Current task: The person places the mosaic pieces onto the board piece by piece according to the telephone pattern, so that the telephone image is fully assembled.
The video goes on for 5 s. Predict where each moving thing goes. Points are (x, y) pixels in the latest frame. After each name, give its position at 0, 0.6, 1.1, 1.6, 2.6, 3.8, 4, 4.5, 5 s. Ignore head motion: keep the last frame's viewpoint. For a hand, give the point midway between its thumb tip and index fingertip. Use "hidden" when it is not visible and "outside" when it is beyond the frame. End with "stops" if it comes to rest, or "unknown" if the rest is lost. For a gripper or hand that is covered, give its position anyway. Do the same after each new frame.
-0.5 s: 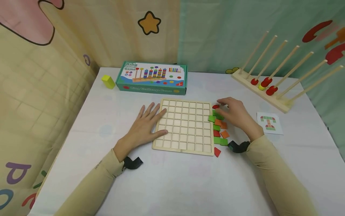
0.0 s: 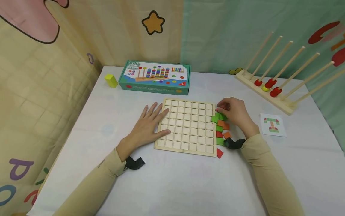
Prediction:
red quarter-circle tile: (214, 108) (208, 110) (201, 112) stops
green square tile: (222, 117) (222, 117) (222, 117) (222, 117) (223, 115) (203, 119) stops
right hand: (217, 109) (211, 107) (202, 111) (215, 107) (223, 115) (202, 119) (205, 117) (214, 120) (210, 118)

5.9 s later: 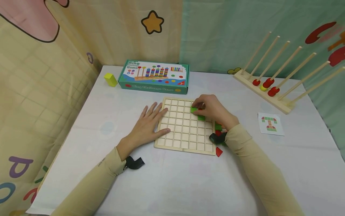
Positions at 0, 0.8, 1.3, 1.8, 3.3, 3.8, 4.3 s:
green square tile: hidden hidden (223, 115) (225, 111) (187, 109) stops
right hand: (192, 111) (202, 111) (221, 115) (224, 112) (196, 112) (216, 117) (219, 121)

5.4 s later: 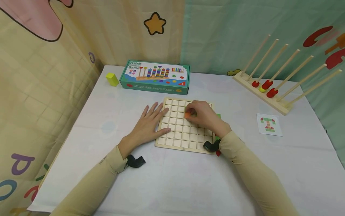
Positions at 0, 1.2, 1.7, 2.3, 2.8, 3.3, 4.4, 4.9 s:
green square tile: hidden (217, 116) (217, 113) (183, 105) (180, 109) stops
green square tile: hidden (218, 123) (218, 123) hidden hidden hidden (216, 118) (191, 109)
right hand: (185, 116) (217, 117) (216, 113) (182, 104) (180, 108) (198, 109) (217, 117) (189, 108)

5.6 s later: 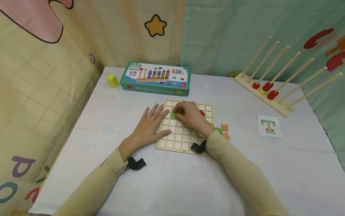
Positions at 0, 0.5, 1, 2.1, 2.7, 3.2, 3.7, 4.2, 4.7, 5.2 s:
orange square tile: (225, 127) (225, 127) (225, 127) (206, 128) (188, 131) stops
right hand: (172, 114) (188, 118) (219, 121) (205, 130) (187, 132) (186, 133) (189, 132) (198, 129) (219, 130) (216, 129)

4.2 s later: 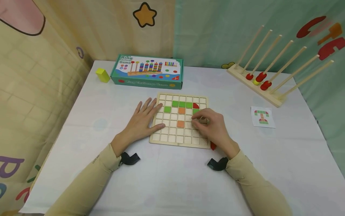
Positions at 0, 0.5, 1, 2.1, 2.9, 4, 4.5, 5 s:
green square tile: (213, 122) (213, 122) (212, 120) (188, 132) stops
orange square tile: (220, 128) (220, 128) (220, 128) hidden (220, 127) (182, 124) (181, 117) (181, 117)
right hand: (191, 122) (213, 122) (210, 121) (202, 125) (221, 128) (182, 126) (182, 120) (210, 129)

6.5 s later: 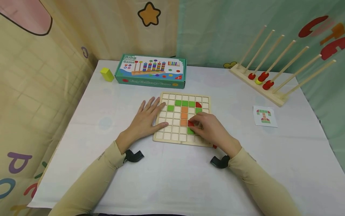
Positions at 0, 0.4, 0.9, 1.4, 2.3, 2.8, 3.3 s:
red quarter-circle tile: hidden hidden (215, 126) (216, 124) (177, 120) stops
right hand: (189, 126) (211, 125) (216, 126) (217, 125) (175, 118) (175, 123) (173, 124)

